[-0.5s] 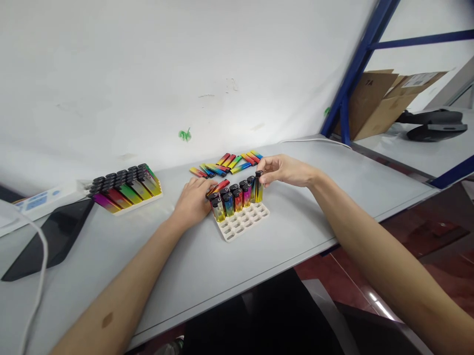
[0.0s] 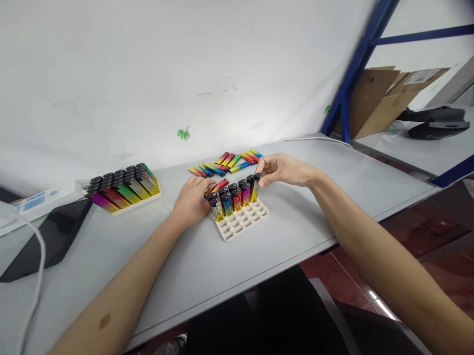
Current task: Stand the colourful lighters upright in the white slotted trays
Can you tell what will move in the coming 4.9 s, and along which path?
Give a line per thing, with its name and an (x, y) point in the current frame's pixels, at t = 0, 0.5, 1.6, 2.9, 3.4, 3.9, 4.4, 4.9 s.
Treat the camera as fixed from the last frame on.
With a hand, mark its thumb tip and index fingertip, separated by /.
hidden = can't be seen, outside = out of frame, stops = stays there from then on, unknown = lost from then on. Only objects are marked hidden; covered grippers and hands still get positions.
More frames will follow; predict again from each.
red and yellow lighter: (218, 186) (221, 182) (265, 163) (262, 170) (270, 153) (221, 215) stops
red and yellow lighter: (196, 172) (196, 172) (196, 172) (202, 185) (204, 186) (204, 188) (204, 185) (207, 167)
left hand: (211, 198)/(218, 186) (215, 185)/(215, 184) (207, 187)/(204, 176) (208, 193)/(201, 178) (209, 193)/(202, 177) (210, 196)/(204, 179) (212, 188)/(204, 176) (189, 162)/(207, 168)
right hand: (258, 186)/(260, 177) (255, 156)/(260, 169) (261, 149)/(257, 163) (257, 153)/(249, 164) (271, 138)/(272, 140) (218, 213)/(216, 210) (219, 193)/(216, 195) (199, 176)/(203, 172)

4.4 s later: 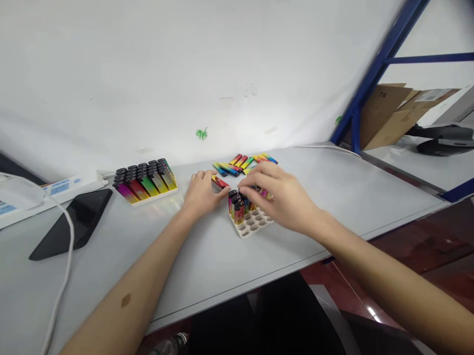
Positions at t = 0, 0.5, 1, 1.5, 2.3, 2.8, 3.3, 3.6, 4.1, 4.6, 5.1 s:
red and yellow lighter: (219, 182) (228, 165) (272, 153) (276, 165) (277, 163) (282, 159) (249, 205) stops
blue and yellow lighter: (230, 170) (230, 170) (230, 170) (234, 175) (235, 184) (231, 184) (232, 182) (231, 181) (228, 173) (241, 160) (280, 162)
left hand: (228, 187)/(219, 174) (214, 159)/(226, 167) (225, 183)/(225, 174) (226, 185)/(233, 174) (235, 187)/(237, 184) (234, 184)/(234, 186) (229, 186)/(236, 183) (232, 185)/(234, 182) (229, 172)/(233, 168) (231, 170)/(231, 168) (223, 181)/(221, 179)
right hand: (243, 189)/(239, 191) (221, 173)/(224, 170) (271, 143)/(269, 158) (273, 156)/(280, 169) (275, 153)/(280, 170) (282, 150)/(282, 157) (251, 206)/(247, 199) (251, 208)/(245, 204) (256, 157)/(254, 163) (247, 154)/(251, 157) (277, 151)/(271, 159)

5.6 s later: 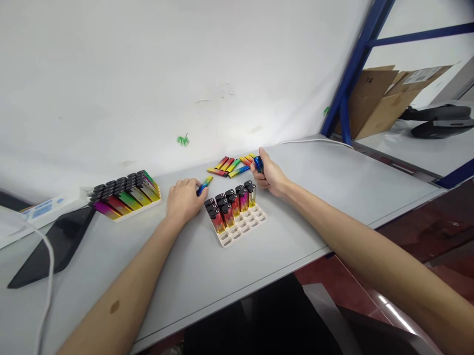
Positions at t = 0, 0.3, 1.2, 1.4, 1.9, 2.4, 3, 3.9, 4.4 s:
blue and yellow lighter: (259, 164) (259, 165) (260, 166) (259, 165) (256, 175) (244, 203) (239, 210) stops
blue and yellow lighter: (204, 184) (204, 185) (205, 184) (208, 182) (201, 181) (203, 183) (204, 181) (222, 171) (262, 163)
left hand: (206, 188)/(201, 189) (206, 188)/(202, 189) (206, 188)/(202, 185) (209, 187)/(204, 182) (202, 175)/(200, 173) (207, 177)/(206, 173) (211, 182)/(210, 178) (219, 183)/(221, 173) (215, 185)/(215, 180)
right hand: (257, 149)/(255, 168) (257, 156)/(258, 168) (258, 151)/(250, 167) (257, 150)/(250, 161) (250, 167)/(256, 159) (233, 209)/(240, 197) (233, 209)/(238, 205) (245, 161)/(226, 183) (255, 156)/(252, 148)

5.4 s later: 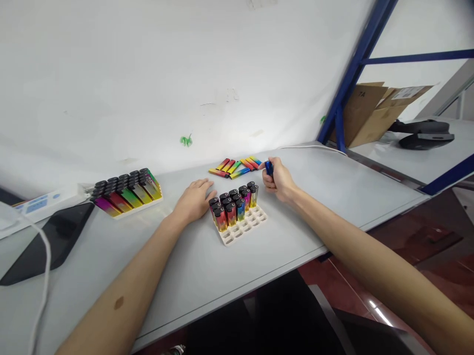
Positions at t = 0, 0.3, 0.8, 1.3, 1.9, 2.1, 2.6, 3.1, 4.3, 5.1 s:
blue and yellow lighter: (269, 169) (267, 170) (261, 168) (265, 185) (248, 204) stops
right hand: (267, 159)/(262, 167) (265, 162)/(261, 168) (259, 158)/(258, 164) (268, 176)/(271, 167) (255, 199)/(252, 194) (264, 184)/(262, 181) (259, 166)/(257, 163) (265, 169)/(272, 167) (260, 151)/(264, 165) (256, 157)/(258, 174)

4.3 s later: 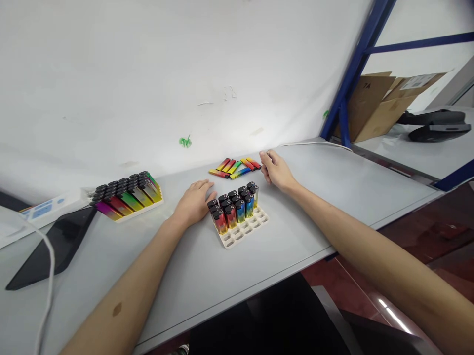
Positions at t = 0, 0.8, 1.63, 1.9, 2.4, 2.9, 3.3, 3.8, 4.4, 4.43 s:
blue and yellow lighter: (264, 161) (259, 169) (259, 171) (265, 178) (260, 198) stops
red and yellow lighter: (253, 164) (253, 164) (253, 164) (253, 164) (253, 164) (253, 164) (253, 164) (262, 169) (278, 165) (277, 165)
right hand: (260, 150)/(265, 164) (256, 157)/(259, 174) (253, 155)/(253, 171) (258, 165)/(266, 174) (258, 196)/(262, 187) (257, 202)/(261, 186) (256, 173)/(265, 183) (263, 173)/(264, 169) (272, 154)/(269, 152) (271, 154)/(268, 154)

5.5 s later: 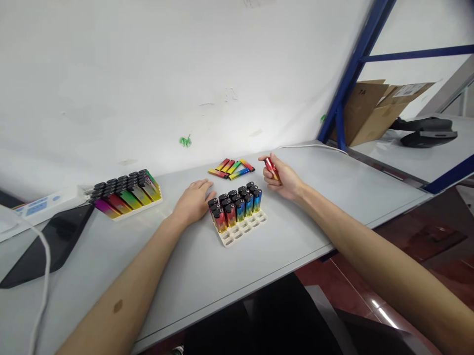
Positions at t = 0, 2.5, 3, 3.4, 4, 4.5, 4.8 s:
red and yellow lighter: (272, 169) hidden hidden hidden (262, 178) (279, 167) (227, 223)

